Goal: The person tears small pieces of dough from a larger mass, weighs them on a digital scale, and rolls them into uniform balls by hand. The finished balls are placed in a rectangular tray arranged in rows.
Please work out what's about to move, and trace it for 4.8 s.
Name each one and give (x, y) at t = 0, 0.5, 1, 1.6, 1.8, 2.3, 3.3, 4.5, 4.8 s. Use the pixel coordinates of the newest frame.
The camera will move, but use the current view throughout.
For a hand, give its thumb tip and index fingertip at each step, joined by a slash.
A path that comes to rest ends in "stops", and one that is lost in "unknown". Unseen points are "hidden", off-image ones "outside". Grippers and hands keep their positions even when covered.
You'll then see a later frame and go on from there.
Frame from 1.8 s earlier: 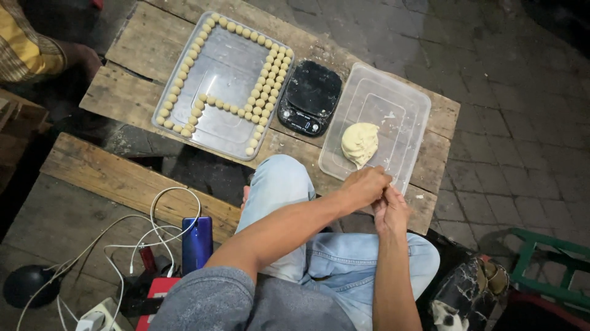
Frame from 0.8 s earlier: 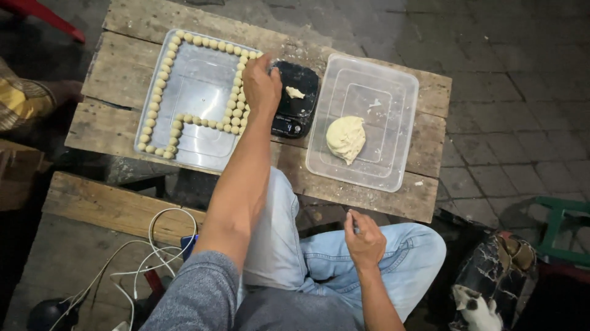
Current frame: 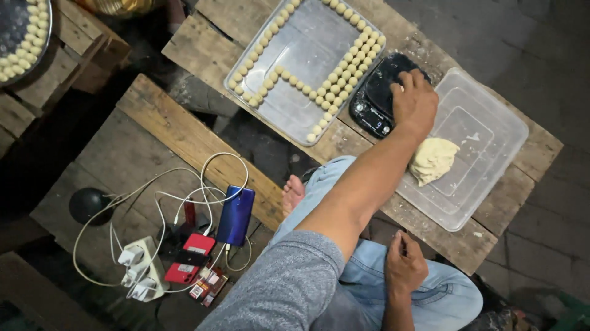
small dough piece: (402, 88) (435, 148) (475, 222) (471, 218) (461, 218) (445, 216) (458, 217) (458, 218) (466, 214)
left hand: (421, 99)/(418, 82) (417, 102)/(415, 101) (461, 218)/(463, 220) (468, 216)/(477, 212) (460, 218)/(465, 215) (443, 160)/(448, 158) (458, 210)/(454, 213) (459, 215)/(452, 219) (462, 206)/(462, 207)
right hand: (400, 236)/(402, 232) (414, 233)/(412, 231) (472, 221)/(466, 231) (471, 222)/(475, 221) (456, 217)/(462, 217) (448, 220)/(451, 217) (454, 221)/(462, 214) (449, 220)/(461, 217) (464, 216)/(480, 212)

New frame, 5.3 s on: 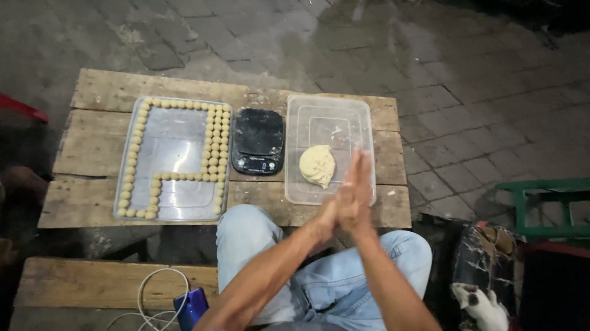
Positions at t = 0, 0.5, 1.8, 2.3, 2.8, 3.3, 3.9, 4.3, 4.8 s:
small dough piece: hidden hidden hidden hidden (240, 222) (197, 217) (206, 191) (207, 188) (209, 187)
left hand: (341, 173)/(354, 166) (337, 173)/(362, 175) (354, 203)/(363, 214) (370, 234)/(380, 223) (245, 228)/(245, 210) (199, 223)/(192, 213) (210, 193)/(204, 188) (211, 189)/(206, 185) (211, 190)/(208, 184)
right hand: (345, 186)/(355, 157) (329, 197)/(341, 158) (354, 210)/(362, 176) (397, 221)/(405, 190) (360, 229)/(363, 215) (353, 225)/(353, 217) (352, 223)/(352, 218) stops

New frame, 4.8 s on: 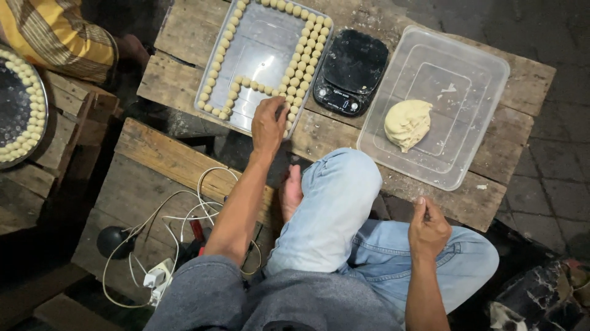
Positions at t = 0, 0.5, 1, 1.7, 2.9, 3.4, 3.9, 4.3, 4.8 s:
large pale yellow dough lump: (407, 123) (407, 123) (421, 118) (417, 113) (415, 126) (415, 126) (399, 116) stops
small dough piece: hidden hidden hidden hidden (425, 124) (359, 62) stops
left hand: (286, 108)/(285, 102) (289, 107)/(286, 96) (411, 122)/(408, 104) (401, 120)/(400, 112) (422, 130)/(428, 122) (361, 67)/(360, 59) (426, 121)/(424, 117) (421, 122)/(419, 126) (422, 122)/(424, 128)
right hand: (423, 198)/(421, 197) (421, 197)/(424, 195) (413, 131)/(424, 123) (415, 125)/(412, 126) (429, 156)/(438, 149) (384, 208)/(384, 203) (379, 211)/(383, 208) (380, 209)/(382, 206) (383, 210)/(381, 212)

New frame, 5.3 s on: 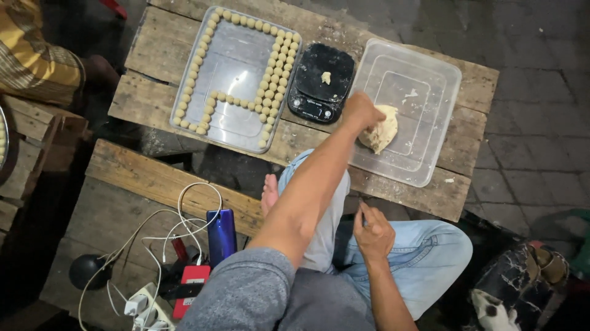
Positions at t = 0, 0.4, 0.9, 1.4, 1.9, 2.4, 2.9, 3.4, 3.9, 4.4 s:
small dough piece: (326, 78) (328, 75) (385, 187) (427, 183) (428, 185) (431, 186) (423, 174) (421, 179) (424, 176) (430, 177)
left hand: (381, 120)/(371, 114) (326, 76)/(324, 70) (377, 116)/(380, 113) (429, 188)/(433, 179) (423, 192)/(433, 187) (431, 180)/(434, 177) (428, 174)/(423, 177) (417, 175)/(414, 185) (426, 177)/(421, 170) (433, 176)/(427, 177)
right hand: (362, 208)/(361, 206) (360, 206)/(359, 203) (390, 189)/(394, 182) (425, 186)/(433, 184) (428, 190)/(432, 181) (435, 193)/(438, 185) (427, 180)/(430, 178) (418, 185)/(431, 177) (420, 183)/(431, 175) (423, 182)/(434, 176)

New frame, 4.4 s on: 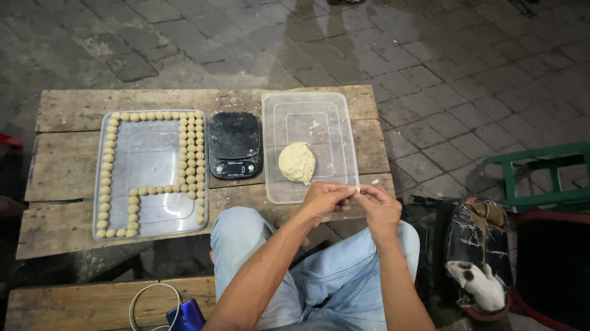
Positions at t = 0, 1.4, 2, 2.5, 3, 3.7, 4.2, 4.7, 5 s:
small dough piece: (357, 188) hidden hidden hidden hidden hidden (211, 228) (190, 197) (191, 199)
left hand: (355, 188)/(354, 190) (346, 183)/(354, 183) (324, 225)/(342, 217) (300, 259)/(322, 227) (281, 261)/(303, 242) (291, 248)/(283, 227) (223, 225)/(225, 219) (193, 191)/(188, 192) (189, 198)/(188, 193)
right hand: (353, 195)/(359, 186) (343, 196)/(345, 193) (337, 270)/(330, 222) (316, 302)/(300, 253) (292, 310)/(283, 257) (273, 280)/(265, 231) (306, 253)/(314, 228) (302, 254)/(301, 240) (303, 252)/(303, 242)

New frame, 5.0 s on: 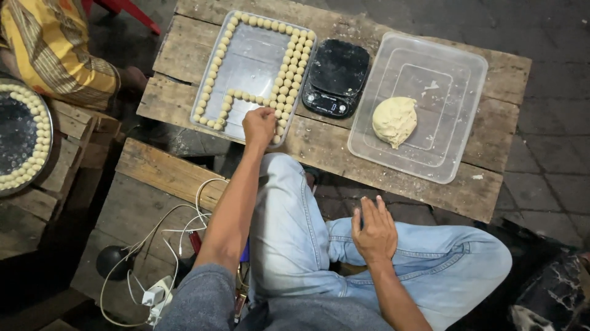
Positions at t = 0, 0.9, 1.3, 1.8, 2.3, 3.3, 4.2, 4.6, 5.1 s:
large pale yellow dough lump: (395, 120) (395, 120) (395, 120) (395, 120) (387, 114) (385, 122) (419, 137) (422, 128) (423, 113)
left hand: (271, 117)/(271, 112) (276, 123)/(273, 115) (279, 121)/(268, 107) (353, 171)/(357, 154) (367, 183)/(367, 164) (374, 190)/(372, 160) (380, 197)/(373, 157) stops
right hand: (358, 210)/(362, 200) (358, 210)/(361, 205) (358, 210)/(360, 206) (360, 209)/(361, 201) (374, 109)/(397, 89) (356, 125)/(394, 109) (424, 140)/(429, 121) (407, 130)/(427, 120) (436, 94)/(441, 101)

